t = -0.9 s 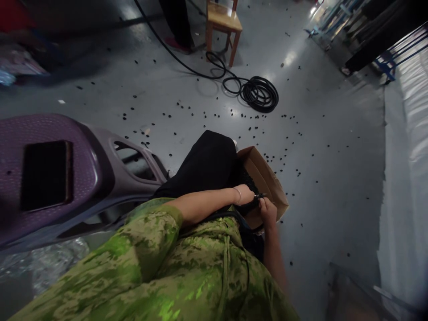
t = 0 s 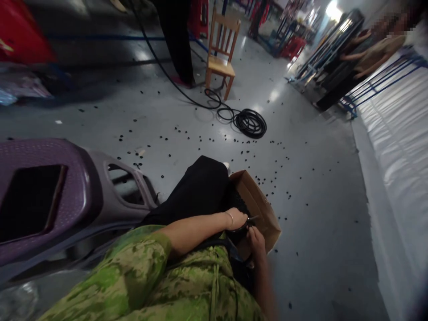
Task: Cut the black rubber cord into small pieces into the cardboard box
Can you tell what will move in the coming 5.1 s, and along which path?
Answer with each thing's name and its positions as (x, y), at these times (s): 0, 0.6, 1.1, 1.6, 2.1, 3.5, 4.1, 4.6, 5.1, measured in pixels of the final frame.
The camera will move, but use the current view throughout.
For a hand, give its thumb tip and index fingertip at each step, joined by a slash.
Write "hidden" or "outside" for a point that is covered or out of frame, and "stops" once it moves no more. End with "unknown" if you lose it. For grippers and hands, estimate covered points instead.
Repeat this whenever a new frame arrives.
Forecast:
black rubber cord: (249, 226) (250, 230) (245, 237) (261, 226) (260, 221) (259, 222) (258, 220) stops
right hand: (250, 227)/(247, 234) (249, 233)/(246, 230) (244, 238)/(243, 233) (261, 229)/(262, 224) (258, 224)/(257, 219) (258, 225)/(258, 219) (259, 222)/(257, 217) (260, 220)/(258, 215) (258, 219)/(255, 222)

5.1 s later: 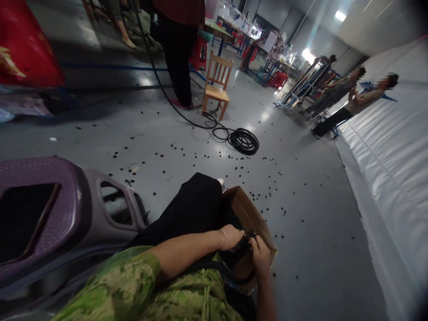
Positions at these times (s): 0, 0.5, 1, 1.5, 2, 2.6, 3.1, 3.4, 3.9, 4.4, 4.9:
black-handled scissors: (244, 236) (243, 237) (243, 239) (242, 239) (244, 241) (241, 241) (239, 230) (238, 229) (247, 239) stops
black rubber cord: (252, 235) (250, 235) (250, 240) (249, 239) (251, 242) (246, 244) (247, 250) (253, 264) (261, 244) (256, 242) (255, 243)
left hand: (239, 245)/(240, 238) (235, 248)/(237, 239) (233, 251)/(236, 241) (232, 250)/(236, 241) (237, 244)/(237, 242) (233, 246)/(234, 245) (239, 235)/(237, 230) (239, 230)/(237, 227) (241, 244)/(244, 237) (241, 246)/(244, 241) (241, 247)/(243, 242)
right hand: (252, 238)/(249, 242) (252, 237)/(249, 234) (250, 242)/(247, 247) (250, 240)/(246, 243) (251, 243)/(246, 249) (245, 245)/(243, 250) (249, 250)/(245, 247) (256, 260)/(250, 258) (261, 246)/(258, 240) (256, 244)/(251, 244) (254, 246)/(251, 241)

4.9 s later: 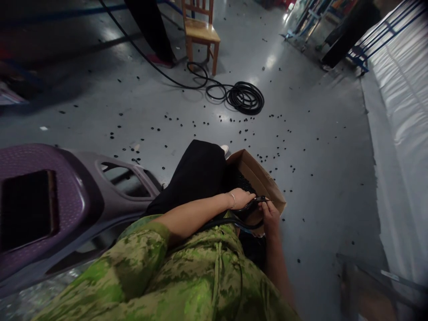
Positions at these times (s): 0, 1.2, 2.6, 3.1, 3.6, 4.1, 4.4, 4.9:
black-handled scissors: (256, 199) (255, 200) (253, 200) (255, 198) (254, 200) (251, 203) (248, 205) (245, 206)
black rubber cord: (263, 200) (263, 201) (263, 199) (267, 197) (260, 201) (257, 204) (253, 206) (249, 208)
left hand: (251, 204)/(252, 200) (250, 209)/(251, 202) (247, 207)/(247, 203) (249, 204)/(249, 201) (246, 205)/(247, 202) (243, 206)/(243, 205) (239, 212)/(240, 208) (237, 211)/(237, 210)
right hand: (263, 202)/(260, 198) (263, 203)/(259, 206) (264, 202)/(261, 206) (268, 200)/(264, 198) (261, 202)/(260, 206) (259, 206)/(256, 212) (253, 206)/(253, 214) (248, 203)/(248, 212)

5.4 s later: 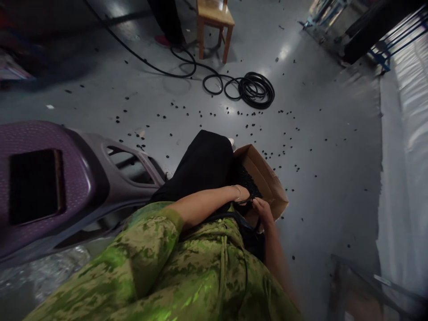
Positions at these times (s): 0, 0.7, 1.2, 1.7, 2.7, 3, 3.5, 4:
black rubber cord: (253, 202) (253, 200) (254, 198) (257, 197) (263, 196) (263, 196) (261, 198) (259, 198)
left hand: (243, 204)/(242, 203) (242, 204)/(241, 203) (242, 204)/(241, 203) (244, 206)/(244, 202) (251, 205)/(251, 199) (251, 206)/(250, 198) (248, 205)/(248, 201) (244, 207)/(245, 204)
right hand: (254, 200)/(253, 206) (254, 197)/(253, 203) (254, 197)/(253, 203) (257, 196)/(256, 202) (264, 199)/(265, 197) (264, 199)/(264, 197) (263, 199)/(262, 198) (261, 199)/(260, 198)

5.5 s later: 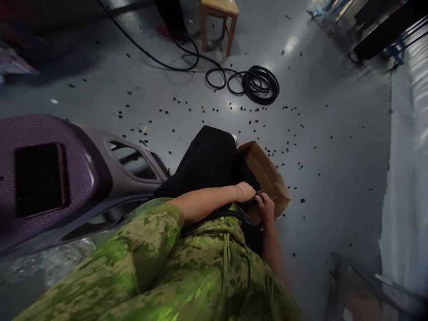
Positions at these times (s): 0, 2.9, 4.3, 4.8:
black-handled scissors: (256, 193) (251, 176) hidden (258, 186)
black rubber cord: (259, 193) hidden (367, 254) (269, 203)
left hand: (251, 197)/(250, 197) (253, 180)/(254, 180) unknown

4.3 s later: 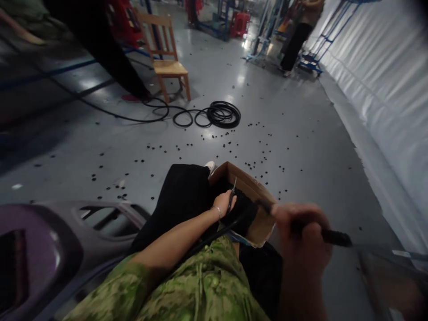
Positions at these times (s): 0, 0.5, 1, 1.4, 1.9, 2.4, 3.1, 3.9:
black-handled scissors: hidden (241, 201) (246, 205) (243, 202) (244, 204) (249, 206) (246, 210) (245, 213)
black rubber cord: (304, 228) (256, 215) (255, 211) (262, 213) (263, 207) (258, 204) (253, 210) (252, 214)
right hand: (301, 223)/(283, 212) (251, 212)/(253, 207) (250, 210)/(251, 204) (259, 213)/(258, 209) (262, 208)/(259, 202) (259, 207)/(257, 205) (255, 212)/(252, 216) (254, 214)/(250, 216)

